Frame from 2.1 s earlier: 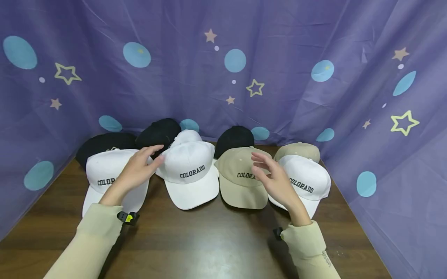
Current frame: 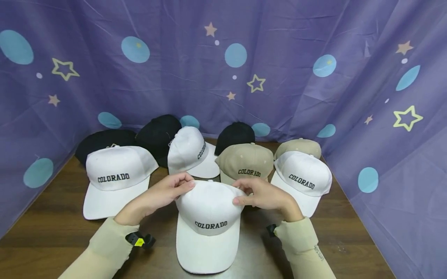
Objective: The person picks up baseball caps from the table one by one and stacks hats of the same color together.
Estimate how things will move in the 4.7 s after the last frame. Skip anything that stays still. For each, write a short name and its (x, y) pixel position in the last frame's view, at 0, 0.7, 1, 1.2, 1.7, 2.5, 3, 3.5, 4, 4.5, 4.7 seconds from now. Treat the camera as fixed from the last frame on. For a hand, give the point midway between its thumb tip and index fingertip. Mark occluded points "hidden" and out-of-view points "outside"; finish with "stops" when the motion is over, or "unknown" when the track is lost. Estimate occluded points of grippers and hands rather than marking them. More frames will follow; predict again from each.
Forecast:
left hand: (188, 186) (195, 193) (197, 191) (198, 189) (196, 189) (190, 179) (165, 153) (172, 153) (175, 153) (175, 150) (175, 146)
right hand: (227, 198) (233, 200) (234, 198) (235, 195) (233, 195) (233, 193) (239, 178) (239, 174) stops

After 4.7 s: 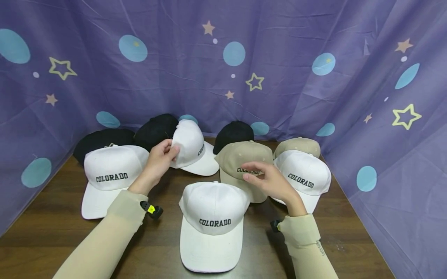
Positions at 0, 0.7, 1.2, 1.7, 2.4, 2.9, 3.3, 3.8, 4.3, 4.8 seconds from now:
white Colorado baseball cap: (192, 147) (183, 139) (200, 163) (212, 191) (214, 219) (215, 218) (215, 224) stops
left hand: (174, 146) (162, 126) (170, 139) (183, 160) (188, 178) (189, 182) (189, 186) stops
right hand: (238, 172) (239, 168) (242, 158) (240, 158) (238, 184) (236, 189) (237, 193) stops

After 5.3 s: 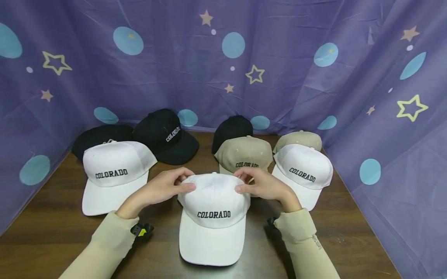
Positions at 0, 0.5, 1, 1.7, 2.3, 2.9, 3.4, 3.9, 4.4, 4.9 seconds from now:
white Colorado baseball cap: (302, 174) (302, 174) (302, 174) (302, 174) (302, 174) (298, 178) (301, 180) (309, 172) (290, 176) (244, 199)
left hand: (189, 182) (190, 184) (191, 182) (188, 172) (196, 175) (197, 176) (195, 175) (193, 172) (191, 164) (189, 159)
right hand: (230, 184) (232, 184) (233, 186) (268, 159) (324, 153) (326, 160) (327, 158) (340, 148) (330, 143) (277, 154)

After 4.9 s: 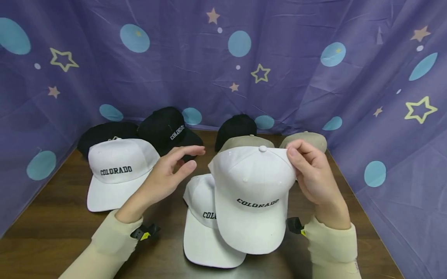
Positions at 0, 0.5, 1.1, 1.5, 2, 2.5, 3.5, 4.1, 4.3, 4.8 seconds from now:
white Colorado baseball cap: (253, 198) (232, 209) (223, 212) (219, 219) (219, 220) (218, 221) (218, 221) (218, 221) (217, 220) (219, 216)
left hand: (194, 157) (198, 170) (194, 176) (194, 178) (195, 181) (194, 184) stops
right hand: (283, 154) (254, 160) (245, 169) (247, 187) (243, 188) (241, 189) (243, 190) (244, 193) (243, 193) (242, 190)

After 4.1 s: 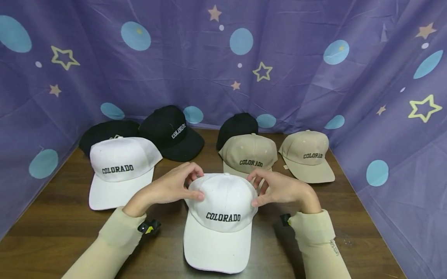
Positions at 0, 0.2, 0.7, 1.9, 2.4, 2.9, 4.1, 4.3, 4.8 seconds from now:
white Colorado baseball cap: (122, 170) (122, 170) (122, 170) (122, 170) (122, 170) (122, 171) (142, 191) (144, 190) (139, 191)
left hand: (197, 187) (196, 186) (196, 185) (104, 137) (99, 142) (94, 143) (110, 165) (111, 163) (109, 159)
right hand: (245, 192) (244, 193) (244, 189) (248, 168) stops

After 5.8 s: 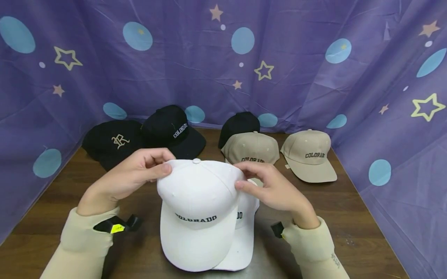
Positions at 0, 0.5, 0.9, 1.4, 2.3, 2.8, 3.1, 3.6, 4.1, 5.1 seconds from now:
white Colorado baseball cap: (198, 214) (211, 220) (220, 222) (222, 222) (223, 223) (223, 222) (223, 223) (223, 224) (221, 223) (214, 221)
left hand: (168, 170) (181, 174) (192, 179) (197, 186) (201, 184) (204, 183) (202, 184) (204, 188) (202, 188) (194, 185)
right hand: (228, 179) (243, 186) (248, 188) (250, 191) (251, 193) (253, 195) (254, 194) (250, 195) (247, 195) (239, 194)

